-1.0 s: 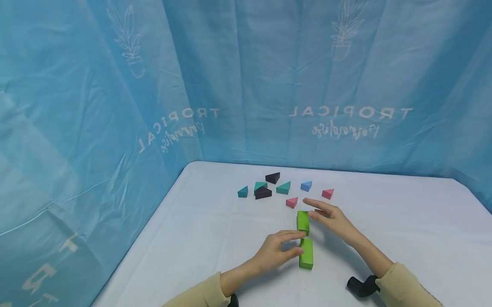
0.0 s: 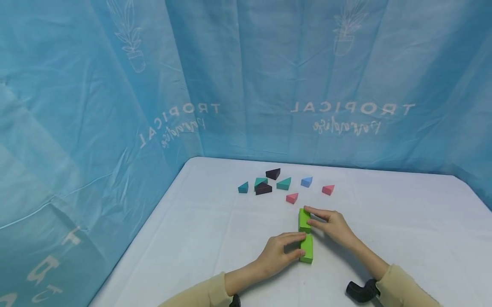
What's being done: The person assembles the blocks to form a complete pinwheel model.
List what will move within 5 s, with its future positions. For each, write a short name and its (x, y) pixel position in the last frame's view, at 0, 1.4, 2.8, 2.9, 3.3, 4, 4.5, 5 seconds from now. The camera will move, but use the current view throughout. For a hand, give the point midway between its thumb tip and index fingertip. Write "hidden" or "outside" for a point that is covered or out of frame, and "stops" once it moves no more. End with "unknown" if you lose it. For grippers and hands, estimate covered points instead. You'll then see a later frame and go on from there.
pink triangular block: (328, 189) (328, 189) (328, 189) (328, 189) (327, 189) (327, 189) (325, 188) (308, 201)
right hand: (300, 214) (301, 223) (328, 182) (328, 183) (326, 187) (320, 187) (318, 186) (301, 199)

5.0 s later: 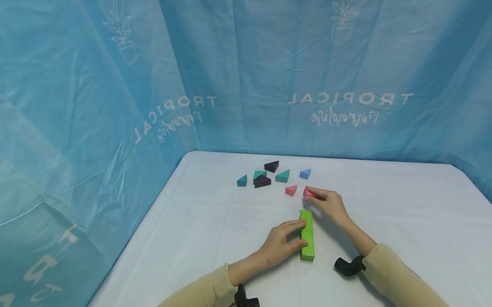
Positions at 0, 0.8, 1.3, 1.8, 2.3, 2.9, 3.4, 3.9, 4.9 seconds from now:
pink triangular block: (307, 194) (307, 200) (306, 206) stops
teal triangular block: (283, 176) (283, 176) (283, 176) (283, 176) (283, 176) (283, 176) (283, 176) (282, 176) (287, 166)
right hand: (301, 192) (298, 188) (295, 197) (293, 202) (293, 200) (289, 169) (281, 168) (278, 173) (284, 163)

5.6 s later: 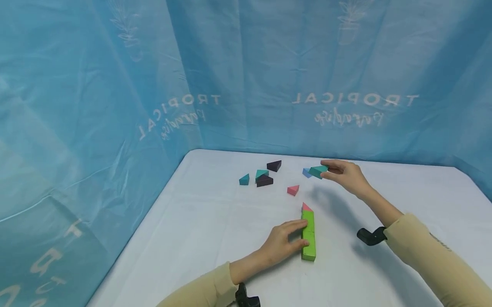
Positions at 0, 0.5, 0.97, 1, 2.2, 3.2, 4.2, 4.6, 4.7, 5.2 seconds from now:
teal triangular block: (317, 171) (319, 193) (318, 202) (318, 203) (313, 206) stops
right hand: (315, 169) (316, 190) (315, 199) (315, 199) (308, 202) (307, 204) (297, 180) (291, 187) stops

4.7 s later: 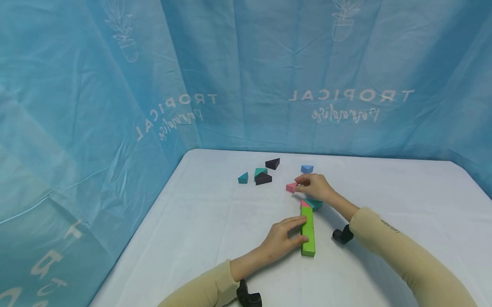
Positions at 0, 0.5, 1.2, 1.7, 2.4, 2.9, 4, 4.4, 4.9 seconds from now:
pink triangular block: (291, 187) (291, 187) (306, 186) (305, 194) stops
right hand: (289, 185) (287, 185) (301, 183) (300, 188) (299, 192) (300, 194) (314, 213) (310, 224) (306, 228)

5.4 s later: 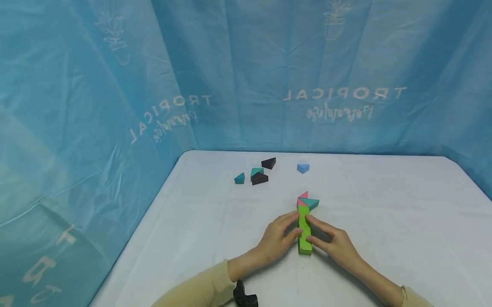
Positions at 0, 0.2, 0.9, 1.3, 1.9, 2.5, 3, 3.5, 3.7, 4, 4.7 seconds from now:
black triangular block: (269, 163) (269, 163) (269, 163) (271, 162) (270, 159) (278, 151) (288, 166) (285, 173) stops
left hand: (294, 220) (277, 195) (263, 150) (266, 154) (268, 158) (276, 151) (286, 164) (287, 170) stops

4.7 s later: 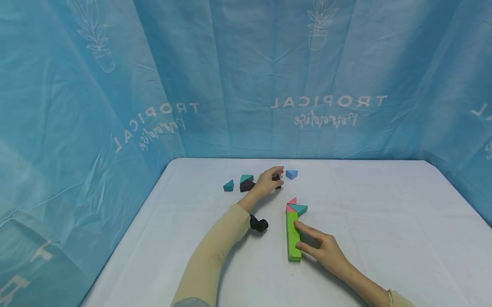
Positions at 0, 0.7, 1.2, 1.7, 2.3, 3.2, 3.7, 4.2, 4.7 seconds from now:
black triangular block: (276, 181) (275, 182) (276, 183) (277, 184) (278, 183) (288, 189) (289, 191) (291, 194) (291, 195)
left hand: (278, 174) (276, 174) (272, 178) (271, 181) (273, 181) (282, 186) (282, 183) (283, 186) (284, 189)

